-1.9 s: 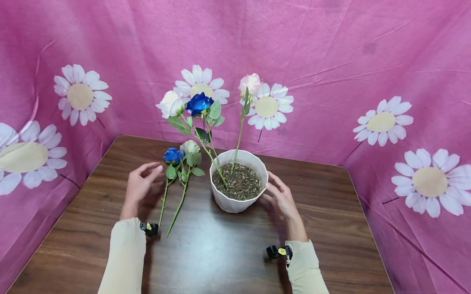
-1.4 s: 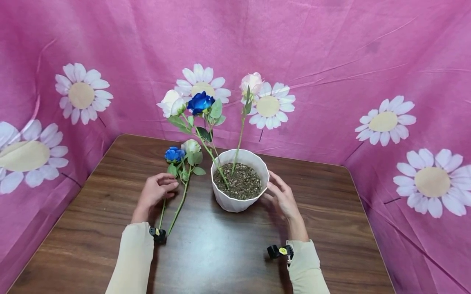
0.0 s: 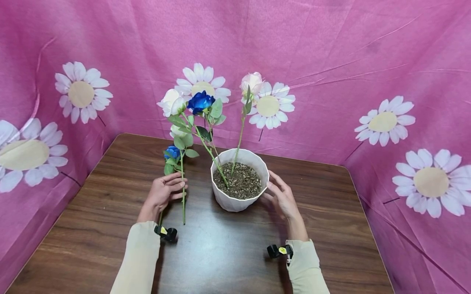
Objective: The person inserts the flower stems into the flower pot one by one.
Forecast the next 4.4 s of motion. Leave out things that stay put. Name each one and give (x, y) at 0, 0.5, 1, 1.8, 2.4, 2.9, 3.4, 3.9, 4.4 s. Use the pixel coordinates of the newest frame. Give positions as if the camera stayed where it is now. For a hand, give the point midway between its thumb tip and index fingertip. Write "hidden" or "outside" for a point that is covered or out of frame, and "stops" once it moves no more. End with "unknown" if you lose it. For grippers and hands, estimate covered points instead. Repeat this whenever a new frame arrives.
pale green rose: (182, 158) (169, 153) (157, 145) (149, 131) (162, 108) (192, 95) (221, 101) (233, 112) (233, 116)
left hand: (185, 180) (181, 170) (173, 161) (179, 146) (197, 135) (221, 133) (241, 142) (246, 149) (246, 149)

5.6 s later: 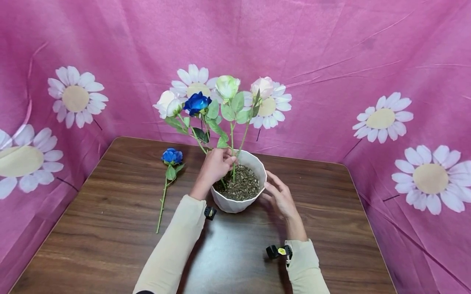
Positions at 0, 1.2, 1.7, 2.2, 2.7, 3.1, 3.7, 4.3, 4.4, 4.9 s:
left hand: (240, 159) (238, 163) (236, 162) (223, 156) (199, 156) (176, 160) (159, 171) (166, 187) (167, 190) (171, 196)

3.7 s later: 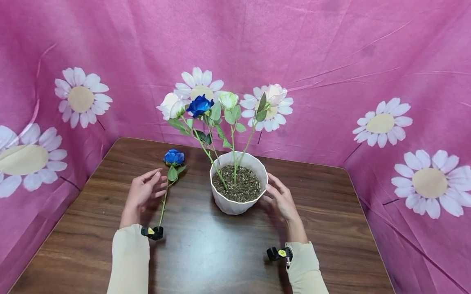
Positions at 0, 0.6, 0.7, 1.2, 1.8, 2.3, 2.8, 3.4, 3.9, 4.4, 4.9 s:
blue rose: (169, 182) (169, 182) (169, 182) (170, 182) (169, 177) (166, 173) (168, 169) (177, 153) (172, 147) (189, 141) (199, 140)
left hand: (161, 172) (168, 187) (169, 190) (173, 196) (174, 186) (172, 181) (170, 171) (175, 158) (178, 152) (190, 147) (203, 148)

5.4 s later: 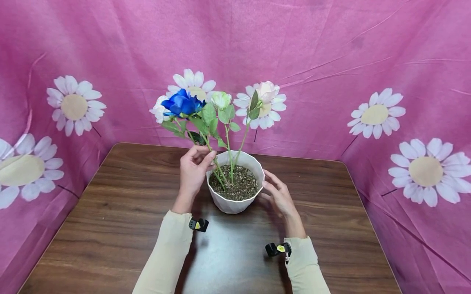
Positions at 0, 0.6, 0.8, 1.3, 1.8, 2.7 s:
blue rose: (205, 137) (219, 139) (227, 139) (234, 142) (233, 143) (238, 148)
left hand: (217, 153) (231, 154) (237, 155) (242, 160) (242, 163) (244, 171)

